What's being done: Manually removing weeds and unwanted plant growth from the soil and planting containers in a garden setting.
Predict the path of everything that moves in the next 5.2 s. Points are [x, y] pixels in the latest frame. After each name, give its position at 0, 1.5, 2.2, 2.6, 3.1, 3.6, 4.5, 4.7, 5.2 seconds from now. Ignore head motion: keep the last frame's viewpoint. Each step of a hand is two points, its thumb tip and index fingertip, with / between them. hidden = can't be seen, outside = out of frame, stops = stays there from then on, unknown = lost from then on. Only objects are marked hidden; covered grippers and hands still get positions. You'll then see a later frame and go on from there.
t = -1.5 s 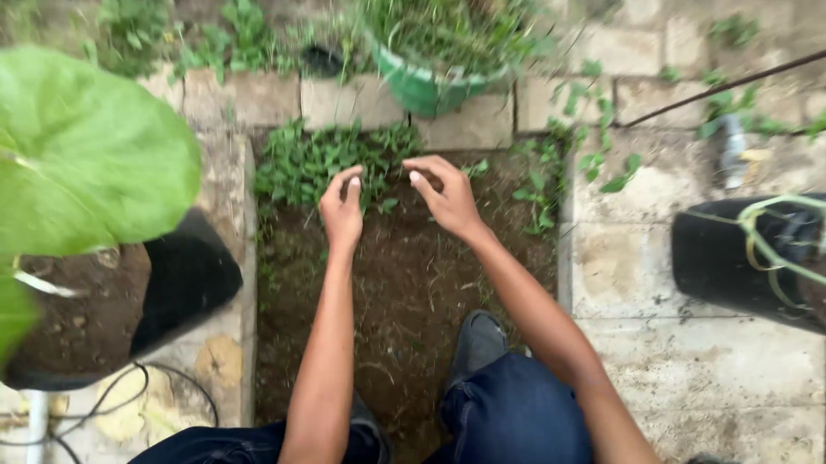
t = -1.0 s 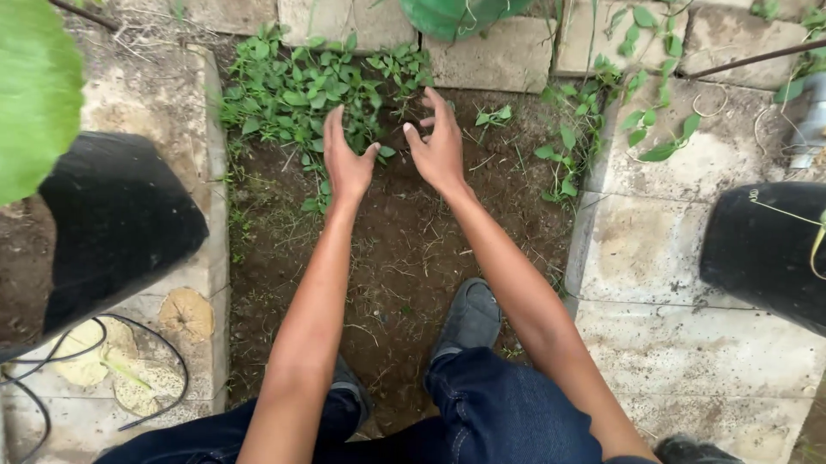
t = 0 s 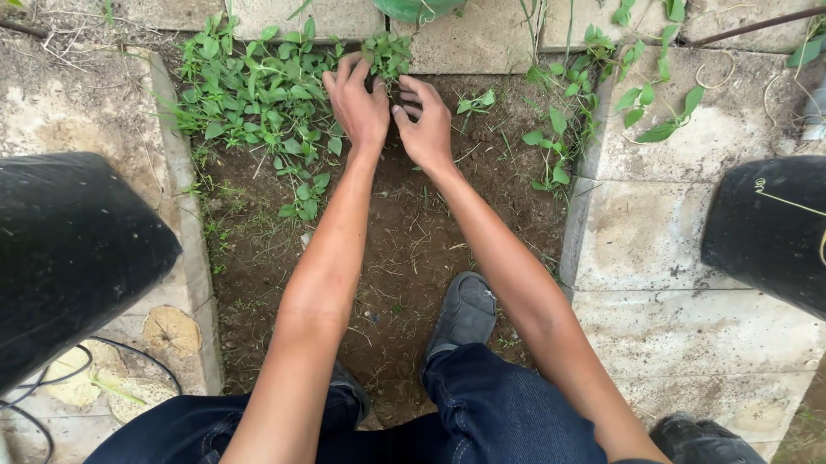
bunch of leafy green weeds: [386, 55] [387, 57] [329, 62] [318, 70] [338, 84] [309, 89] [262, 97] [260, 99] [270, 94]
left hand: [378, 82]/[373, 54] [376, 71]/[376, 43] [327, 65]/[341, 64] [309, 61]/[325, 59] [332, 56]/[336, 76] [329, 79]/[335, 89] [271, 99]/[284, 105] [272, 101]/[285, 107] [279, 103]/[293, 106]
right hand: [396, 108]/[403, 75] [399, 110]/[400, 81] [386, 99]/[391, 69] [402, 98]/[393, 90] [369, 74]/[371, 62] [342, 78]/[348, 88] [311, 133]/[315, 57] [325, 117]/[323, 68] [348, 84]/[346, 82]

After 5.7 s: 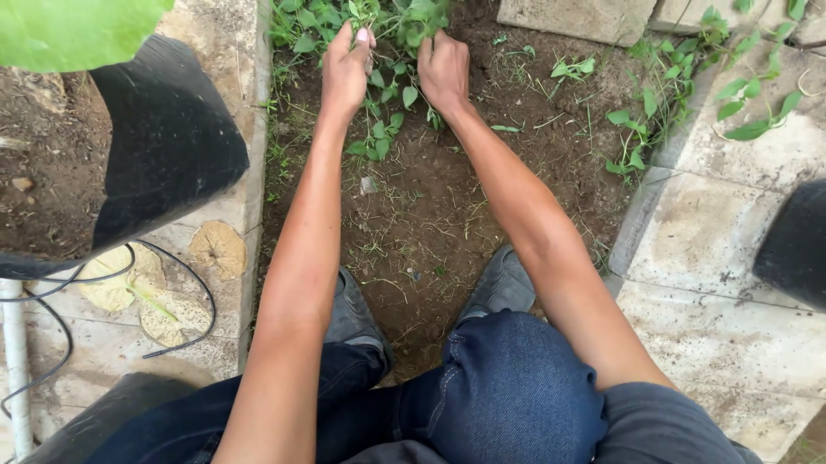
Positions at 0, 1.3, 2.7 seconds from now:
bunch of leafy green weeds: [370, 17] [435, 33] hidden
left hand: [362, 34]/[372, 44] [384, 14]/[392, 33] unknown
right hand: [427, 37]/[426, 52] [448, 67]/[438, 81] unknown

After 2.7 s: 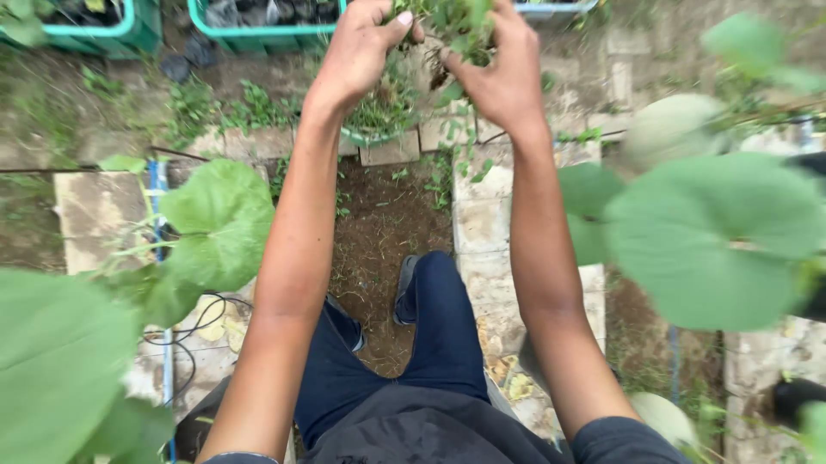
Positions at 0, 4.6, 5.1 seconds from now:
bunch of leafy green weeds: [452, 28] outside hidden
left hand: [407, 18]/[412, 39] outside outside

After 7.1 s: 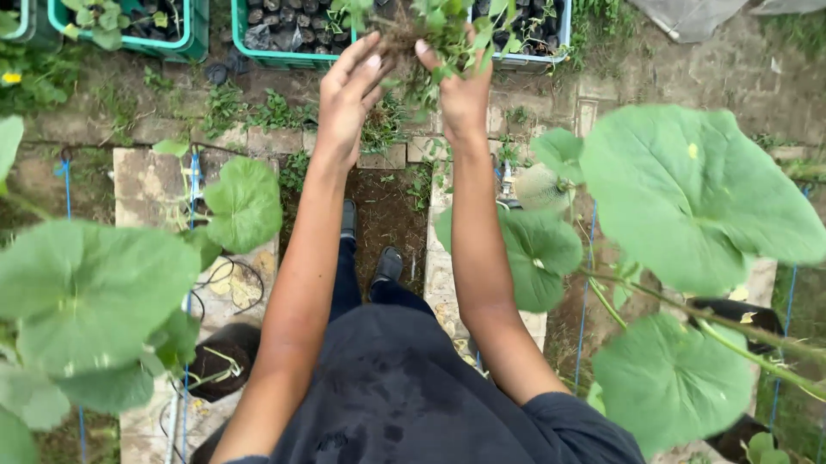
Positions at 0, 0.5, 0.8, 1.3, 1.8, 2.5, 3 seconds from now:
bunch of leafy green weeds: [432, 39] [409, 92] [390, 118] [374, 107] stops
left hand: [375, 62]/[375, 35] [345, 56]/[349, 47] [350, 73]/[355, 66] [363, 83]/[364, 71] [374, 100]/[375, 88] [399, 138]/[403, 138] [398, 217]/[402, 214]
right hand: [419, 48]/[470, 15] [389, 66]/[408, 49] [381, 92]/[397, 83] [370, 98]/[386, 82] [374, 112]/[379, 109] [443, 174]/[447, 165] [449, 244]/[454, 233]

